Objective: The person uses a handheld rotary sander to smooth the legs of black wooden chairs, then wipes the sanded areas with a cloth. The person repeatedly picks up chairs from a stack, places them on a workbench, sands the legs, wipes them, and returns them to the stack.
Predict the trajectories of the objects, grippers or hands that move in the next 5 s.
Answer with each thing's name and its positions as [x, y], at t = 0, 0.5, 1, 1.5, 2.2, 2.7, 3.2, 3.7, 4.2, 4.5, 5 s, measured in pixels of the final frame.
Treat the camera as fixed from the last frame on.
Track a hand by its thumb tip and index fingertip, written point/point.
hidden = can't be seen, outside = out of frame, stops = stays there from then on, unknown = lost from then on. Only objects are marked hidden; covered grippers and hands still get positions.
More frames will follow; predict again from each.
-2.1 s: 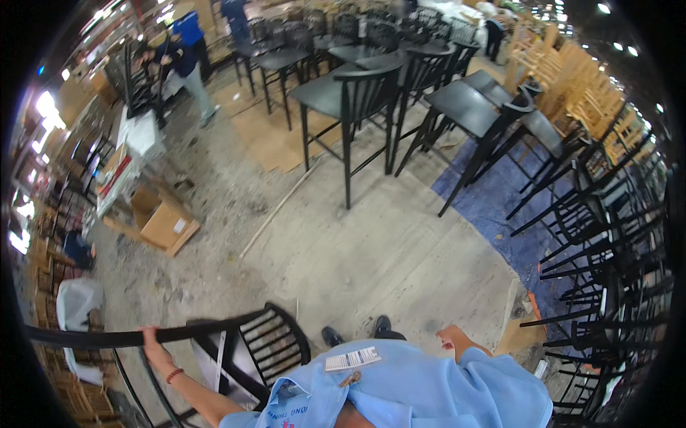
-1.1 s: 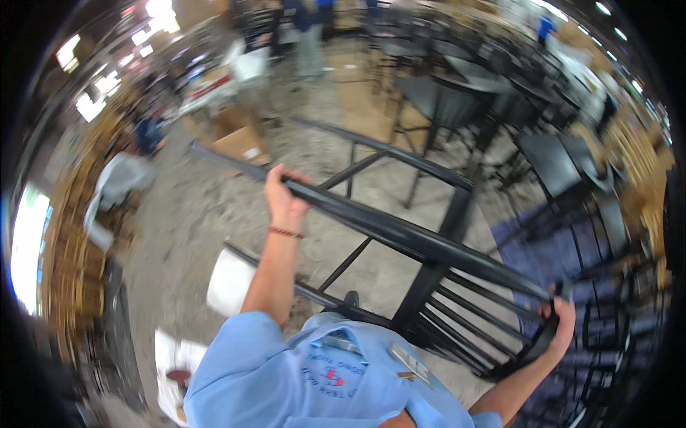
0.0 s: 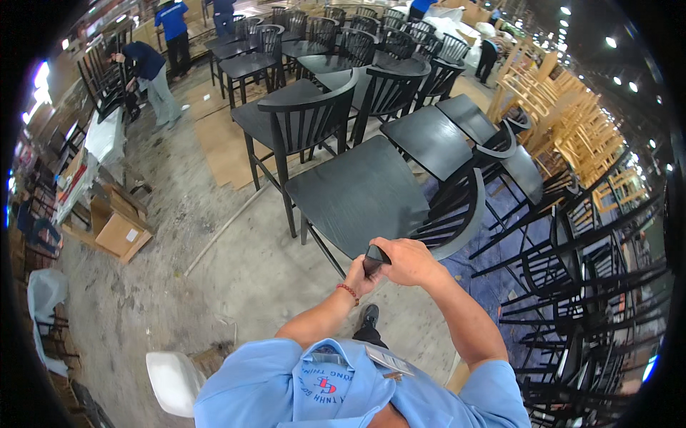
black wooden bar chair: [364, 201] [386, 199] [379, 185] [374, 190] [531, 286] stops
left hand: [367, 256]/[377, 258] [346, 226]/[341, 232] [325, 214]/[316, 226] [331, 211]/[327, 219] [310, 330]/[306, 330] [321, 326]/[318, 327] [379, 337]/[376, 336] [452, 370]/[447, 369] [487, 404]/[481, 400] [483, 390]/[476, 387] [457, 424]/[448, 425]
right hand: [382, 272]/[377, 247] [471, 191]/[469, 184] [461, 173]/[459, 165] [473, 165]/[465, 166] [385, 302]/[383, 306] [410, 396]/[407, 397] outside outside outside outside outside

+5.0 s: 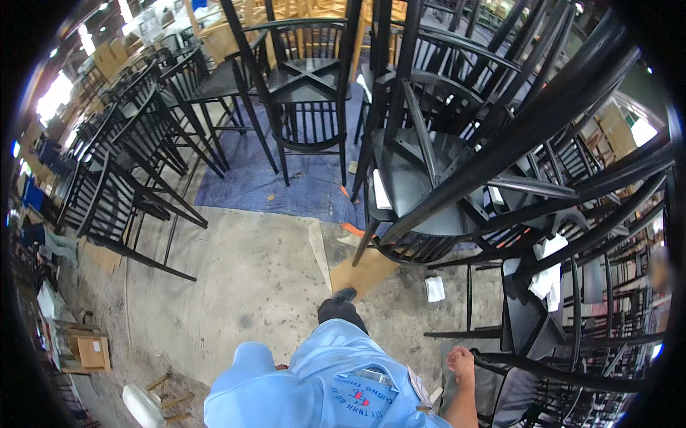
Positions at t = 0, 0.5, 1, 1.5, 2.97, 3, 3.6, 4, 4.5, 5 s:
black wooden bar chair: [434, 177] [434, 177] [443, 137] [452, 200] hidden hidden hidden hidden hidden hidden
left hand: [279, 342]/[276, 347] [305, 248]/[299, 250] [417, 223]/[445, 233] [383, 313]/[403, 308] unknown
right hand: [452, 353]/[450, 349] [391, 344]/[388, 343] [395, 264]/[380, 271] [395, 280]/[387, 264] outside unknown

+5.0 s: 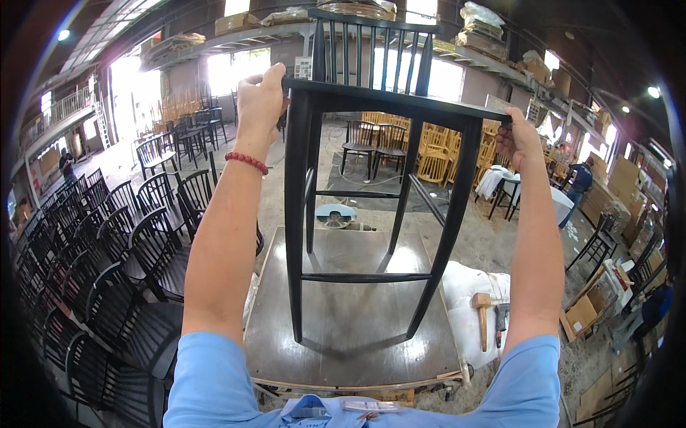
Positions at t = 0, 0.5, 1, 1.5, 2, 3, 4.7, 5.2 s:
black wooden bar chair: [381, 150] [369, 153] [346, 236] [368, 226] [360, 196] [347, 180] hidden hidden
left hand: [279, 62]/[284, 78] [266, 65]/[268, 74] [271, 191]/[269, 182] [301, 191]/[287, 193] [319, 190]/[309, 193] [335, 179]/[325, 183] unknown
right hand: [506, 106]/[503, 123] [509, 119]/[502, 135] [432, 412]/[429, 414] [435, 384]/[431, 383] [411, 290]/[415, 291] [402, 259]/[404, 259] [421, 403]/[443, 397] [468, 387]/[479, 388]

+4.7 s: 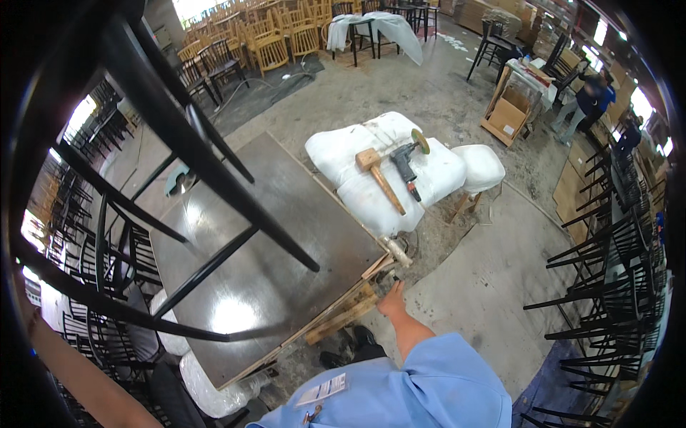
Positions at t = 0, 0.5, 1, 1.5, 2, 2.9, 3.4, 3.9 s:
black wooden bar chair: hidden hidden [116, 167] [307, 282] [473, 281] [509, 215] [494, 151] [479, 144]
right hand: [379, 301]/[398, 280] [412, 266]/[429, 256] unknown

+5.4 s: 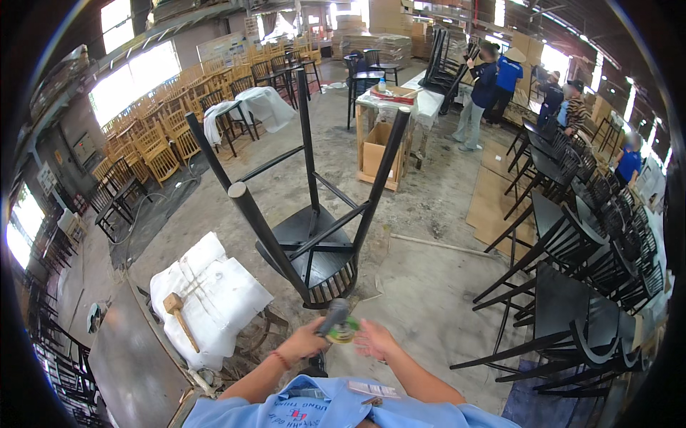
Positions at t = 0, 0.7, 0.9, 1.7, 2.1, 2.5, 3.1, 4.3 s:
black wooden bar chair: [311, 235] [311, 235] [311, 235] [288, 233] [278, 232] [267, 230] [298, 207] [310, 185]
handheld rotary sander: [337, 320] [448, 233] [394, 152] [300, 144] [301, 144] [356, 130] [498, 115] [455, 92]
left hand: [325, 345]/[328, 318] [271, 267]/[257, 252] [268, 212]/[250, 187] [294, 208]/[287, 195] [292, 208]/[286, 198] [286, 213]/[273, 196] [384, 170]/[374, 158] [421, 134]/[412, 127]
right hand: [362, 320]/[359, 325] [458, 234]/[469, 218] [376, 145]/[405, 120] [256, 136]/[289, 120] [265, 138]/[293, 119] [326, 119]/[353, 100] [498, 108]/[502, 99] [452, 85]/[455, 78]

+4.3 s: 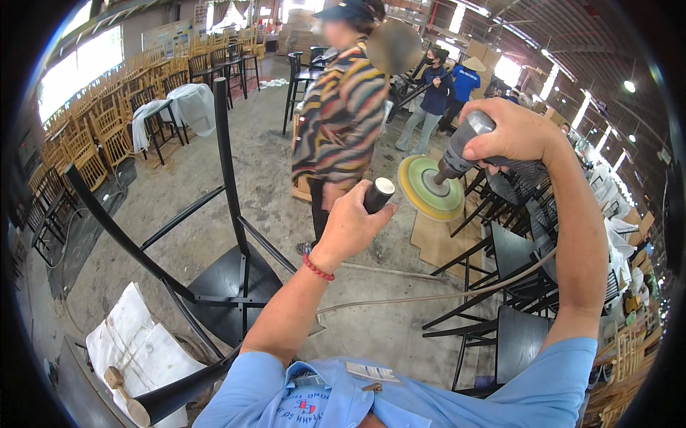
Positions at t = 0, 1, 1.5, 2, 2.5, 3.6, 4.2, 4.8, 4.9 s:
black wooden bar chair: [230, 284] [233, 270] [194, 263] [193, 265] [195, 268] [243, 282] [198, 306] [203, 298] [202, 296]
handheld rotary sander: [461, 155] [367, 61] [244, 50] [257, 47] [252, 49] [455, 73] [475, 15] [70, 127] [71, 128]
left hand: [395, 209]/[380, 193] [218, 126]/[203, 124] [239, 98]/[235, 99] [237, 98]/[232, 99] [238, 99]/[233, 101] [226, 40]/[200, 37] [87, 170]/[71, 170] [104, 173]/[104, 177] [104, 173]/[103, 178]
right hand: [471, 155]/[468, 134] [367, 46]/[371, 45] [238, 38]/[249, 37] [248, 39]/[259, 37] [241, 41]/[253, 40] [458, 51]/[459, 58] outside [59, 120]/[78, 104] [59, 124]/[78, 109]

